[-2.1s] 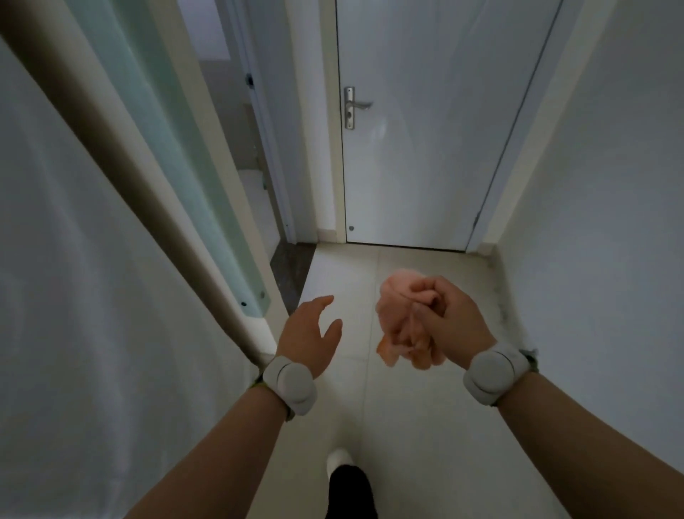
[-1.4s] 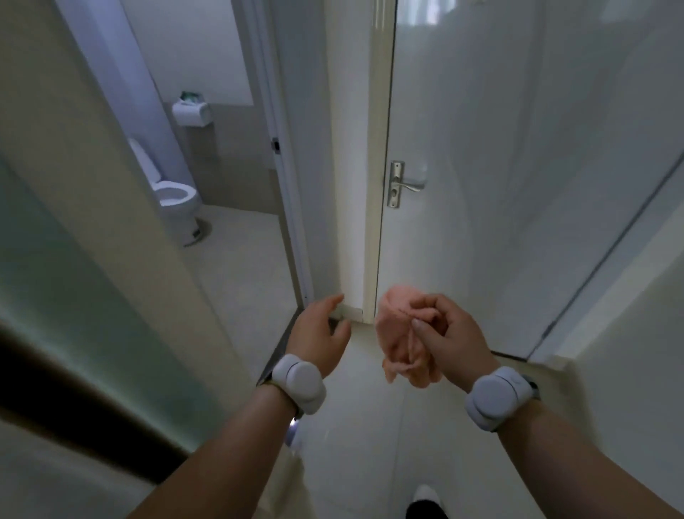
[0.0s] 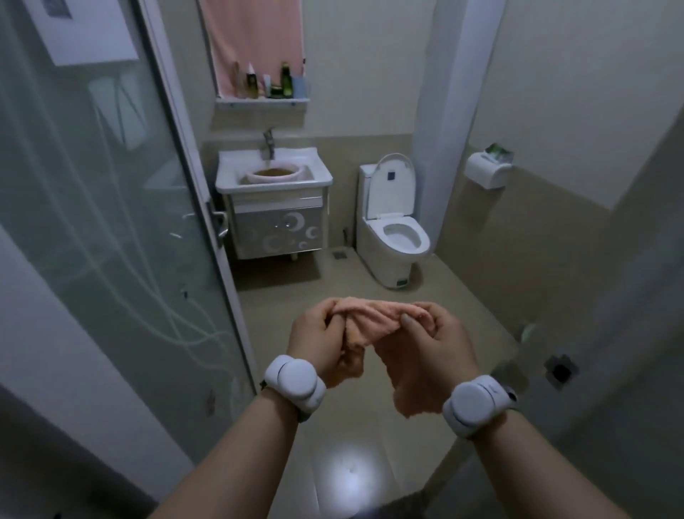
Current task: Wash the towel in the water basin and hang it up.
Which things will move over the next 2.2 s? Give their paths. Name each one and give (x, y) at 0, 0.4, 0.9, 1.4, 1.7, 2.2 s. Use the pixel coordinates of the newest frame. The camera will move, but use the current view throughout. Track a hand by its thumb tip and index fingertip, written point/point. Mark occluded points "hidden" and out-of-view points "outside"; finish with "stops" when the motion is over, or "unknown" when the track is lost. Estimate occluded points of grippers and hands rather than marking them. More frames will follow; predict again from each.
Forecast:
small peach towel: (385, 337) (327, 268) (313, 187) (309, 152) (295, 145) (278, 143)
left hand: (340, 311)/(357, 306) (302, 253)/(314, 243) (303, 192)/(308, 182) (299, 157)/(292, 154) (284, 150)/(277, 152) (272, 142)/(274, 145)
right hand: (402, 317)/(398, 315) (338, 249)/(333, 247) (318, 181)/(320, 180) (312, 144)/(314, 143) (297, 137)/(299, 133) (280, 133)/(278, 132)

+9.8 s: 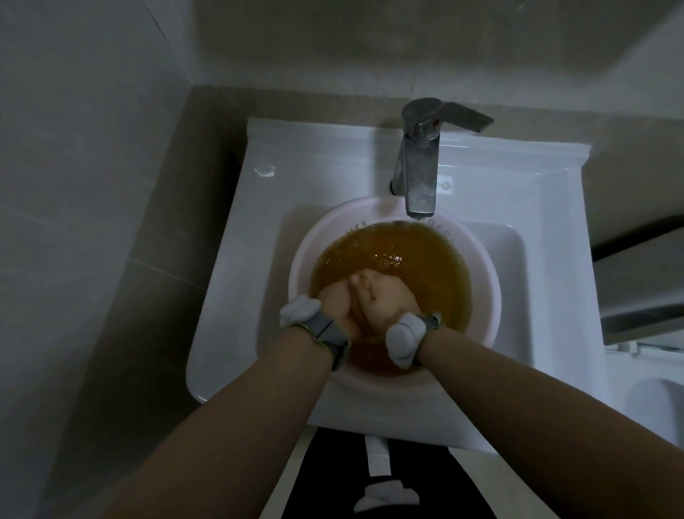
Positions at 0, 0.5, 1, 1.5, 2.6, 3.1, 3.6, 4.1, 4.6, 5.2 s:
small peach towel: (361, 319) (375, 326) (356, 317) (369, 303) (366, 280) (390, 271) (387, 295) (394, 273) (404, 256) (380, 271)
right hand: (354, 272)/(356, 282) (364, 303)/(365, 288) (348, 276)/(345, 275) (380, 293)/(401, 284) (368, 248)/(375, 246) (430, 219)/(427, 225) (446, 285)/(438, 282) (389, 229)/(384, 226) (424, 277)/(423, 249) (388, 273)/(387, 248)

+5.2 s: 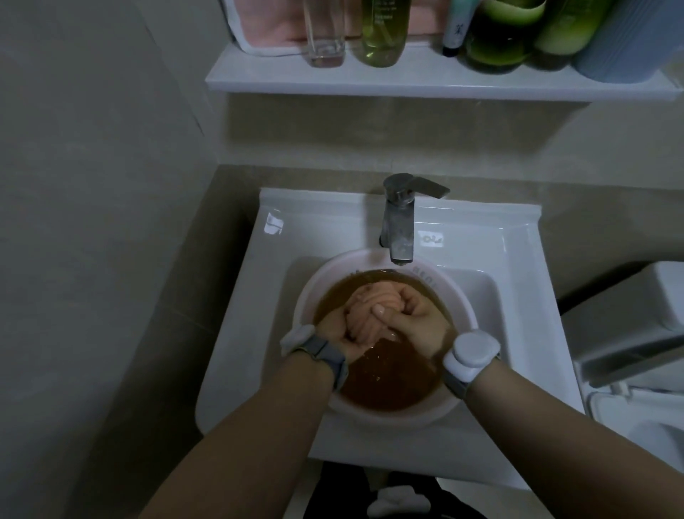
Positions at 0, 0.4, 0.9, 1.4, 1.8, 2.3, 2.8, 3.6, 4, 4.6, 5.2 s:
small peach towel: (371, 308) (374, 318) (376, 319) (380, 321) (377, 329) (379, 324) (355, 311) (375, 305) (375, 294) (375, 289) (365, 309)
left hand: (355, 305)/(377, 303) (353, 285)/(382, 298) (398, 330)/(399, 326) (381, 328)/(371, 317) (388, 317)/(398, 328) (391, 329)/(369, 308) (366, 304)/(364, 325) (401, 310)/(400, 314) (372, 295)/(367, 280) (369, 284)/(371, 268) (369, 292)/(381, 312)
right hand: (377, 308)/(375, 288) (386, 281)/(371, 289) (357, 286)/(366, 292) (371, 289)/(374, 292) (367, 287)/(369, 294) (376, 308)/(375, 302) (389, 334)/(368, 276) (378, 300)/(354, 277) (383, 284)/(380, 271) (373, 317)/(374, 317) (377, 331)/(362, 275)

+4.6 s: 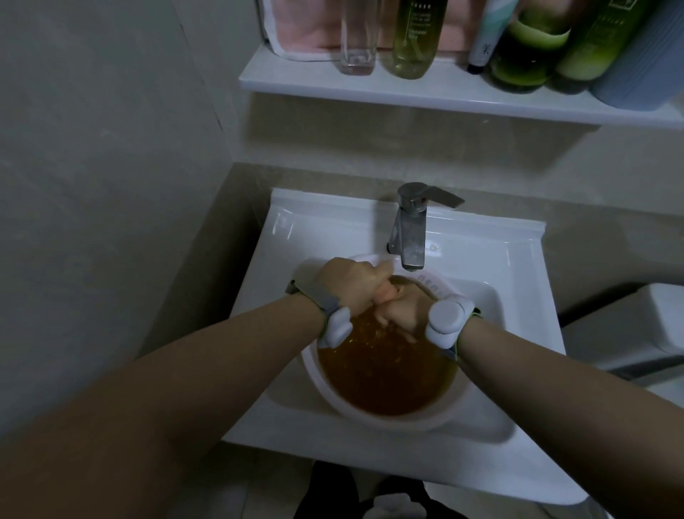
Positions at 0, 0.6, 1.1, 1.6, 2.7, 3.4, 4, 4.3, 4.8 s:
small peach towel: (386, 293) (376, 312) (393, 301) (381, 270) (372, 318) (351, 258) (159, 376) outside hidden
left hand: (381, 288)/(383, 272) (382, 295)/(392, 315) (402, 286)/(422, 316) (368, 266)/(363, 254) (379, 338)/(367, 312) (319, 226)/(336, 225) (46, 383)/(36, 381) unknown
right hand: (383, 321)/(384, 320) (386, 334)/(375, 279) (387, 292)/(370, 264) (385, 272)/(386, 272) (381, 318)/(371, 294) (357, 233)/(364, 218) (186, 290)/(200, 330) unknown

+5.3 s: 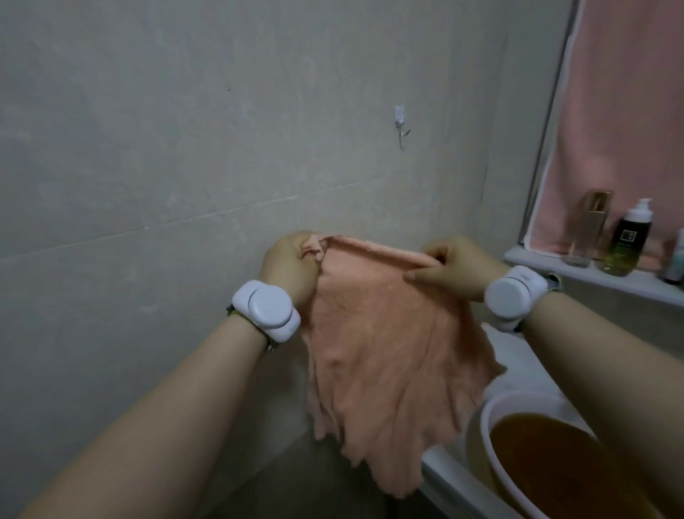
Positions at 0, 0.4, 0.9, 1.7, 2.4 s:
small peach towel: (390, 353) (398, 327) (436, 256) (413, 218) (395, 228)
left hand: (317, 239)/(320, 258) (343, 273)/(357, 262) (406, 179)/(402, 185) (407, 175)/(405, 144) (398, 299)/(393, 304)
right hand: (404, 272)/(419, 275) (413, 264)/(429, 263) (451, 188)/(458, 172) (412, 160)/(408, 150) (420, 299)/(416, 290)

